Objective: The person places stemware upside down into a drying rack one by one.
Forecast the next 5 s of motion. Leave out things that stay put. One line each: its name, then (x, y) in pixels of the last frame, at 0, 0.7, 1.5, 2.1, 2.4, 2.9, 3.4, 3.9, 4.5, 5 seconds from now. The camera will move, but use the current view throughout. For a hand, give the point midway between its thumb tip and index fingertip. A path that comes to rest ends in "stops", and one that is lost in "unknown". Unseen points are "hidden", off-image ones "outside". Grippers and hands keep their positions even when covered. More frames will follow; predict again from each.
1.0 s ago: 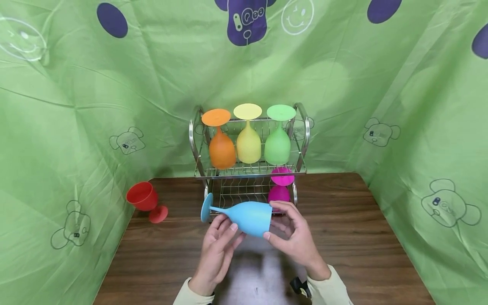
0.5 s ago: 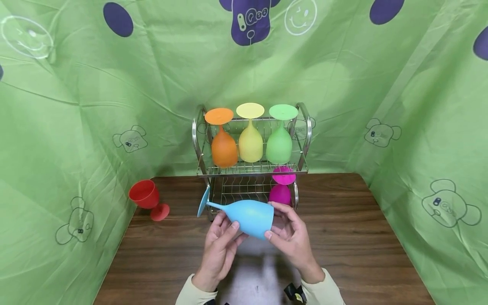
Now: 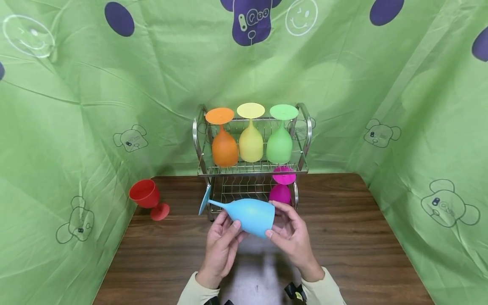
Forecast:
blue plastic goblet: (246, 214) (245, 213) (240, 205) (244, 194) (245, 191) (248, 190) (251, 193) (253, 195) stops
left hand: (236, 214) (238, 212) (239, 204) (242, 193) (244, 191) (247, 190) (249, 191) (251, 194) (252, 193) (244, 193)
right hand: (269, 219) (285, 209) (299, 197) stops

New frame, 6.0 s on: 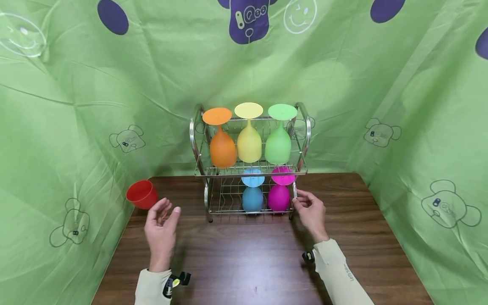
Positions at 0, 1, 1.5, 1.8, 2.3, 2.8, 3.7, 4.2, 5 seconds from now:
red plastic goblet: (145, 197) (145, 197) (144, 199) (144, 198) (144, 198) (144, 199) (184, 212) (223, 219) (246, 229)
left hand: (168, 206) (133, 205) (137, 199) (137, 198) (137, 199) (137, 200) (177, 211) (222, 220) (251, 232)
right hand: (294, 196) (294, 197) (294, 197) (294, 198) (294, 197) (294, 197) (287, 204) (271, 213) (256, 227)

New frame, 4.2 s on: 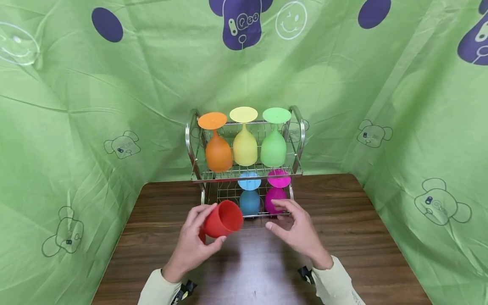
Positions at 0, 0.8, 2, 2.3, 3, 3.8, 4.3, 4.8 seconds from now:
red plastic goblet: (220, 222) (244, 231) (239, 221) (235, 222) (231, 220) (219, 211) (218, 213) (220, 205)
left hand: (219, 223) (248, 235) (222, 226) (223, 221) (219, 220) (213, 212) (218, 211) (220, 204)
right hand: (268, 215) (253, 230) (258, 226) (256, 227) (257, 225) (290, 204) (293, 201) (291, 200)

